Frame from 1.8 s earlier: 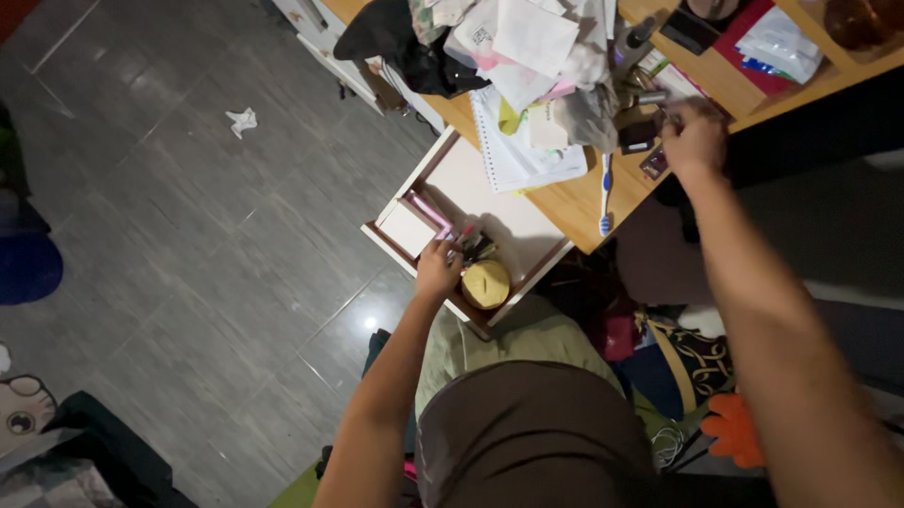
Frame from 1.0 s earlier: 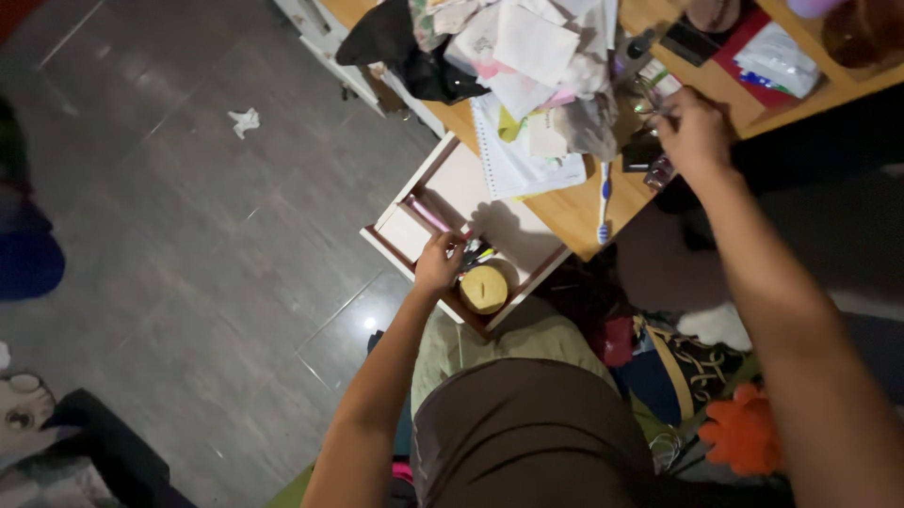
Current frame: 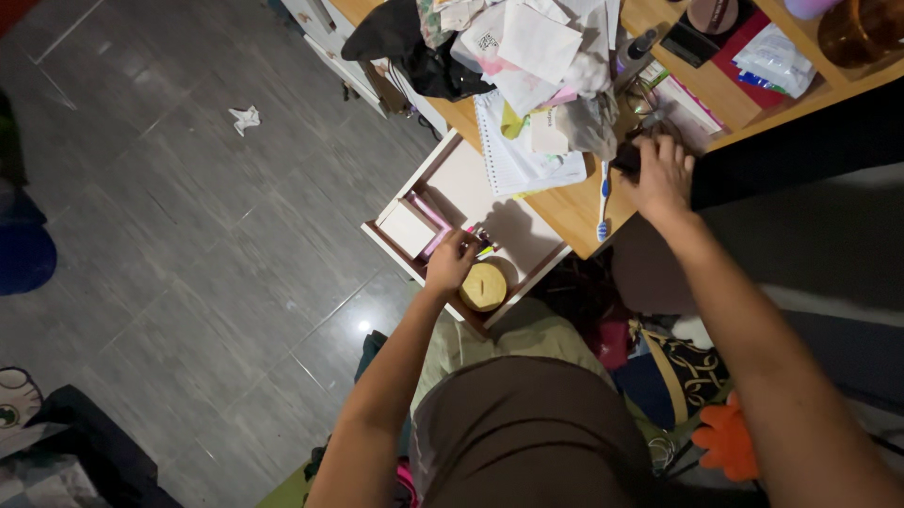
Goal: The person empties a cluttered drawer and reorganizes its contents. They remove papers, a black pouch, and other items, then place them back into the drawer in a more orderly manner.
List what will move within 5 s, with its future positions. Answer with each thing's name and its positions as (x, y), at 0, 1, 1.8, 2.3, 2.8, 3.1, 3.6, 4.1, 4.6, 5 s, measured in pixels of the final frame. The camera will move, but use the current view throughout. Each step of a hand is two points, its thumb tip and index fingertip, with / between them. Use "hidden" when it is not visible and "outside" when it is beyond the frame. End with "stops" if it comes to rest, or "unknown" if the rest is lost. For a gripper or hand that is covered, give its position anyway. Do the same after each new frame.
bunch of white paper scraps: (537, 42) (547, 38) (462, 240) (453, 241) (471, 231) (469, 201) (516, 181) (505, 186) (500, 184) (498, 158)
left hand: (475, 246)/(474, 241) (460, 221)/(463, 219) (471, 221)/(481, 223) (456, 228)/(461, 228) (465, 218)/(480, 218) (468, 179)/(482, 179) (519, 182)/(516, 168) (492, 185)/(498, 174) (490, 179)/(495, 172) (485, 153)/(493, 141)
right hand: (623, 179)/(637, 142) (561, 52)/(582, 44) unknown

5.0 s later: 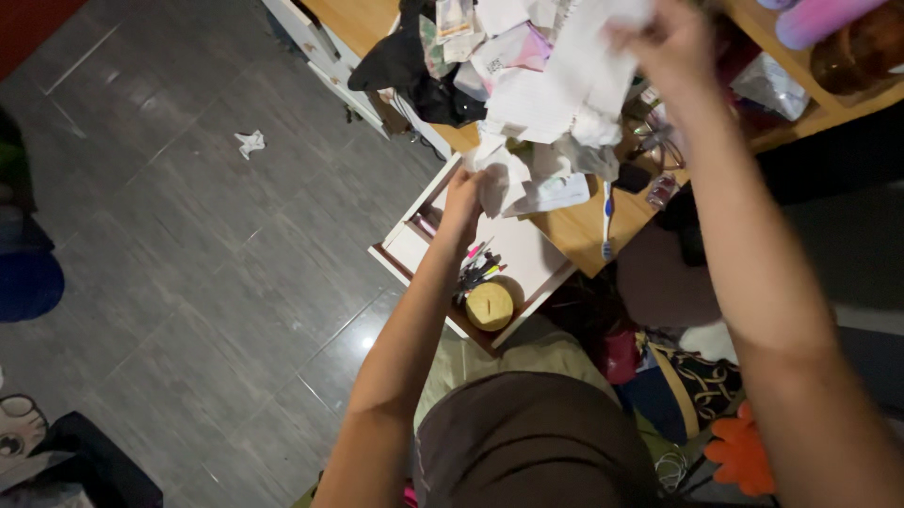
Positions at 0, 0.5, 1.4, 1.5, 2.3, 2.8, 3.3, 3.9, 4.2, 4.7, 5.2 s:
white spiral notebook: (548, 181) (540, 179) (527, 175) (527, 173) (518, 154) (529, 153) (572, 148) (595, 128) (540, 164) (466, 284) (480, 260)
bunch of white paper scraps: (499, 175) (517, 185) (459, 218) (461, 216) (477, 199) (503, 183) (503, 192) (487, 209) (480, 227) (474, 250) (469, 269)
left hand: (486, 171)/(493, 158) (513, 189)/(511, 170) (453, 225)/(454, 215) (453, 224)/(454, 214) (468, 209)/(464, 197) (496, 191)/(478, 180) (496, 191)/(490, 179) (481, 205)/(482, 197) (470, 206)/(473, 198) (458, 246)/(464, 240) (460, 261)/(461, 260)
right hand: (606, 44)/(613, 23) (519, 166)/(522, 152) (507, 237)/(499, 198) (508, 232)/(501, 189) (543, 170)/(527, 150) (554, 159)/(531, 143) (632, 136)/(625, 126) (712, 126)/(671, 104) (652, 150)/(608, 125) (533, 268)/(517, 264) (533, 281)/(523, 271)

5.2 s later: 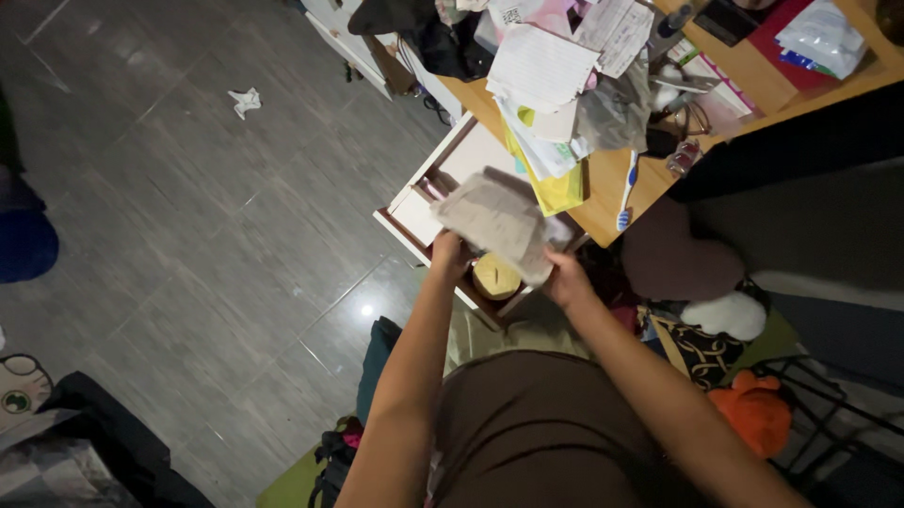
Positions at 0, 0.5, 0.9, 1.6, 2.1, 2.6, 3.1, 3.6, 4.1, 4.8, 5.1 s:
white spiral notebook: (497, 223) (493, 171) (496, 167) (490, 165) (488, 164) (491, 143) stops
black fabric pouch: (421, 31) (421, 31) (421, 31) (421, 31) (421, 31) (421, 31) (421, 31) (421, 31) outside outside outside
bunch of white paper scraps: (483, 234) (478, 253) (474, 253) (481, 250) (483, 227) (483, 186) (478, 168) (472, 161) stops
left hand: (470, 228)/(472, 227) (467, 255)/(472, 253) (465, 257)/(470, 253) (472, 254)/(476, 253) (473, 234)/(474, 227) (476, 194)/(474, 186) (471, 184)/(449, 176) (414, 28)/(386, 36) outside outside outside
right hand: (546, 250)/(536, 239) (541, 184)/(546, 176) (542, 189)/(552, 187) (535, 191)/(550, 179) (523, 219)/(545, 196) (535, 220)/(531, 217) (535, 208)/(529, 212) (556, 159)/(547, 159) (481, 12)/outside (467, 6)/outside (495, 26)/outside

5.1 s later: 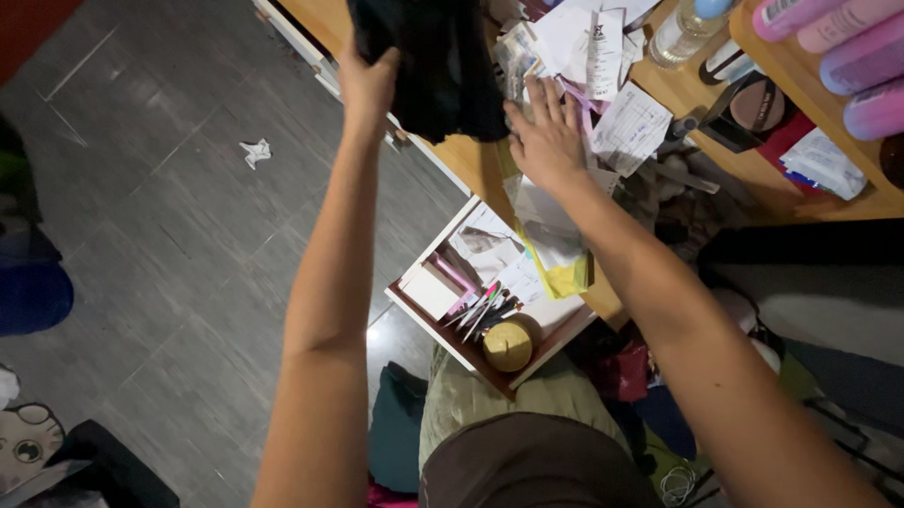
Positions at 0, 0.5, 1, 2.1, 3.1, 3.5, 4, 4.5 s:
black fabric pouch: (429, 68) (411, 59) hidden (538, 298) (532, 337) (521, 330) (512, 320) (511, 319)
white pen with green grip: hidden hidden hidden hidden hidden (327, 40) (327, 40) (331, 19)
left hand: (392, 50)/(375, 21) (349, 7)/outside unknown
right hand: (509, 139)/(506, 104) (511, 147)/(505, 110) (518, 133)/(522, 105) (640, 303)/(635, 286) (585, 331)/(581, 311) (567, 330)/(576, 306) (552, 328)/(572, 305) (549, 324)/(567, 303)

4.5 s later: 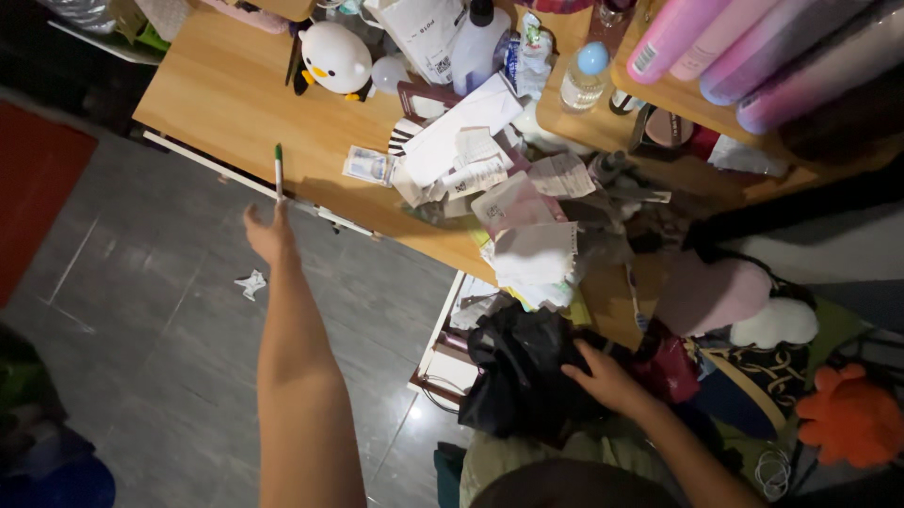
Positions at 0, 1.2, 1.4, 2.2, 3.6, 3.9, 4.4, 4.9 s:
black fabric pouch: (530, 375) (530, 377) (532, 384) (669, 447) (709, 398) (676, 411) (621, 401) (575, 436)
white pen with green grip: (278, 172) (376, 166) (383, 210) (476, 398) (537, 468) outside stops
left hand: (282, 204)/(249, 206) (349, 205)/(349, 197) (357, 242)/(359, 237) (446, 399)/(444, 391) (512, 413)/(505, 407) (539, 400)/(557, 387) (479, 415)/(482, 396) (535, 418)/(537, 401)
right hand: (566, 370)/(577, 342) (569, 377)/(576, 350) (580, 392)/(582, 361) (755, 461)/(729, 423) (827, 410)/(800, 394) (768, 395)/(743, 417) (752, 403)/(737, 372) (619, 434)/(626, 408)

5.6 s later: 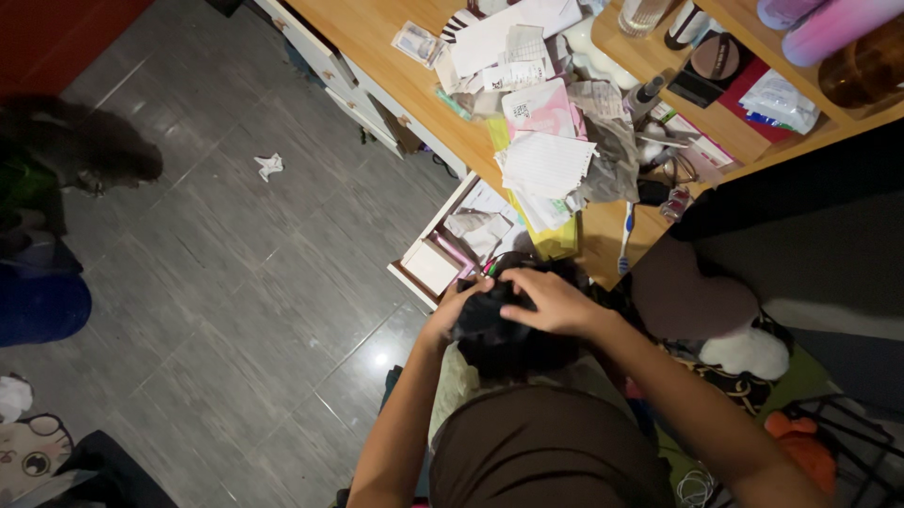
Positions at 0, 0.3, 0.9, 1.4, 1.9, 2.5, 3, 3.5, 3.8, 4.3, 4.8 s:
black fabric pouch: (511, 322) (514, 325) (521, 318) (513, 311) (505, 301) (506, 309) (527, 294) (528, 269) (528, 270) (517, 301) (504, 313)
left hand: (488, 282)/(490, 288) (493, 291)/(487, 293) (499, 319)/(500, 292) (477, 304)/(476, 283) (456, 287)/(404, 245) (411, 273)/(404, 275) (356, 244)/(361, 258) (348, 227)/(347, 237) (364, 236)/(367, 244) (428, 276)/(418, 279) (515, 278)/(505, 269)
right hand: (509, 311)/(504, 278) (523, 304)/(518, 280) (542, 248)/(543, 245) (543, 231)/(544, 220) (577, 321)/(580, 317) (579, 318)/(576, 312) (703, 262)/(678, 268) (710, 228)/(700, 240) (697, 223)/(690, 242) (602, 258)/(597, 263) (556, 283)/(558, 258)

